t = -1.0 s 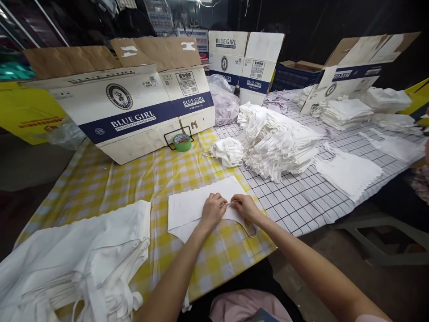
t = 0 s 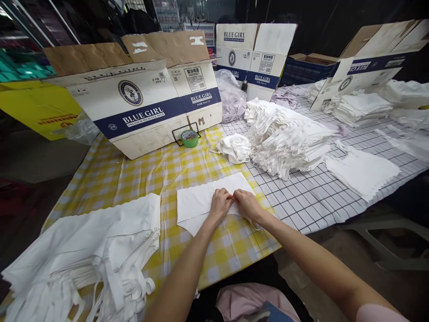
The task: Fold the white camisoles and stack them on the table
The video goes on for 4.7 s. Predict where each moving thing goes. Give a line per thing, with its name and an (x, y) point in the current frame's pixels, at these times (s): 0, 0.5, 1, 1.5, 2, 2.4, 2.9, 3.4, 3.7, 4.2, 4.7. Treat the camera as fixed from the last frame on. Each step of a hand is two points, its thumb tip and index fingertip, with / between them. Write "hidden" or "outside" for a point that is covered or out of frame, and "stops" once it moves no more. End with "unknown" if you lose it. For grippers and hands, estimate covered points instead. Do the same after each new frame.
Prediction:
white camisole: (211, 200) (213, 200) (217, 201) (218, 205) (216, 207) (215, 206) (216, 202) stops
left hand: (234, 198)/(235, 200) (233, 207)/(236, 201) (218, 209)/(222, 196) (197, 241)/(202, 223) (195, 239)/(202, 223) (221, 234)/(226, 234) (214, 227)/(220, 231) (198, 229)/(203, 223) (199, 231)/(202, 229) (201, 230)/(203, 231) (200, 230)/(200, 237)
right hand: (236, 198)/(235, 201) (254, 210)/(251, 209) (269, 258)/(263, 255) outside (254, 273)/(249, 273) (248, 213)/(242, 211) (245, 205)/(240, 204) (251, 209)/(248, 211) (256, 224)/(254, 230) (260, 217)/(258, 216) (258, 214)/(257, 212)

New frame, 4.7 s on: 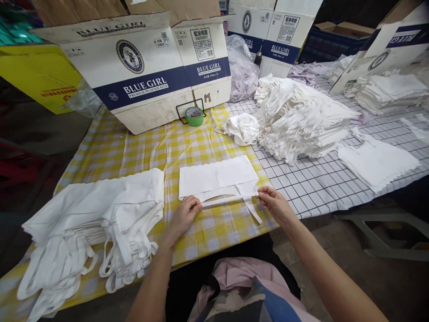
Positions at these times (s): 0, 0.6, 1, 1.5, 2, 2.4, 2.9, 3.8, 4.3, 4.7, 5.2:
white camisole: (217, 179) (217, 181) (218, 181) (218, 181) (218, 181) (218, 180) (218, 181) (214, 184) stops
left hand: (201, 204)/(201, 211) (235, 201)/(240, 206) (228, 208)/(232, 206) (228, 209)/(230, 209) (225, 213)/(230, 206) (223, 214)/(229, 207) (214, 214)/(221, 217) (224, 235)/(230, 242) (216, 226)/(222, 232) (206, 214)/(214, 218) (198, 193)/(201, 195)
right hand: (260, 193)/(259, 192) (256, 189)/(254, 189) (248, 188)/(246, 186) (248, 187)/(247, 185) (248, 187)/(247, 185) (248, 187)/(247, 185) (250, 186)/(249, 185) (236, 207)/(227, 207) (220, 213)/(213, 216) (217, 205)/(213, 208) (206, 198)/(208, 197)

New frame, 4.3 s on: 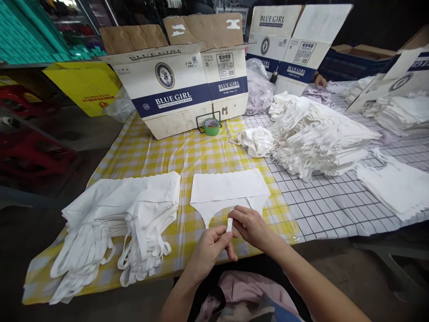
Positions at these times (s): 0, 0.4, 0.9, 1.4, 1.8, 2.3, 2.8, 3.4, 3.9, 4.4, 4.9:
left hand: (232, 232)/(236, 238) (222, 219)/(229, 224) (213, 198)/(215, 201) (213, 196)/(214, 198) (213, 196)/(214, 198) (213, 197)/(214, 198) (212, 197)/(212, 201) (214, 199)/(212, 202) (204, 203)/(215, 197) (197, 183)/(194, 176) (198, 177)/(196, 178)
right hand: (235, 220)/(228, 221) (231, 212)/(227, 215) (221, 203)/(222, 203) (220, 196)/(216, 199) (223, 196)/(217, 199) (223, 195)/(217, 196) (220, 198)/(214, 198) (215, 205)/(210, 204) (223, 256)/(220, 232) (255, 204)/(249, 201) (255, 178)/(256, 177)

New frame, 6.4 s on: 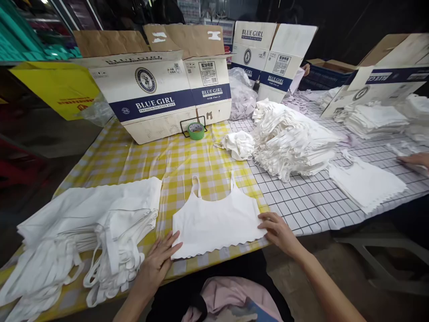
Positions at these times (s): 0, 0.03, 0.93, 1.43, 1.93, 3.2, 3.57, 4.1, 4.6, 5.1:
white camisole: (216, 222) (216, 222) (218, 222) (220, 217) (221, 216) (204, 225) (198, 231) (215, 219) (218, 201) (221, 198)
left hand: (169, 256)/(184, 242) (170, 256)/(184, 243) (176, 243)/(182, 233) (245, 201)/(248, 191) (249, 197)/(248, 201) unknown
right hand: (270, 229)/(260, 229) (270, 229)/(261, 228) (271, 199)/(267, 193) (258, 197)/(260, 201) (258, 193)/(258, 192) (216, 213)/(214, 215) (205, 205)/(207, 207) (224, 196)/(228, 200) (223, 189)/(221, 195) (225, 185)/(223, 186)

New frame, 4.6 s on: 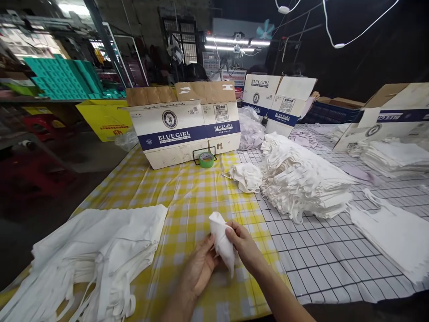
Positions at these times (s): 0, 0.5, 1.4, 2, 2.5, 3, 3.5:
white camisole: (222, 241) (226, 237) (246, 168) (239, 172) stops
left hand: (215, 236)/(221, 230) (217, 227)/(223, 224) (239, 201)/(240, 198) (240, 201)/(241, 201) stops
right hand: (227, 229)/(225, 235) (230, 223)/(228, 223) (254, 155)/(253, 158) (246, 162)/(241, 156) (243, 163)/(243, 163) (251, 158)/(249, 157) (248, 166)/(247, 166)

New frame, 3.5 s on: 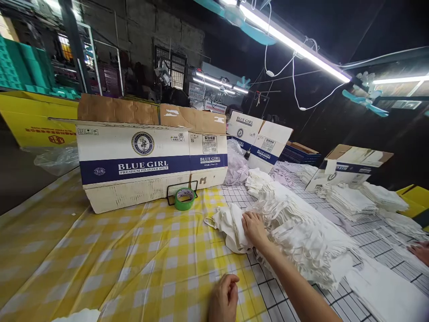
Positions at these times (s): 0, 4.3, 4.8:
small bunch of white camisoles: (257, 181) (243, 191) (242, 181)
right hand: (245, 217)/(242, 215) (239, 186)/(252, 180) unknown

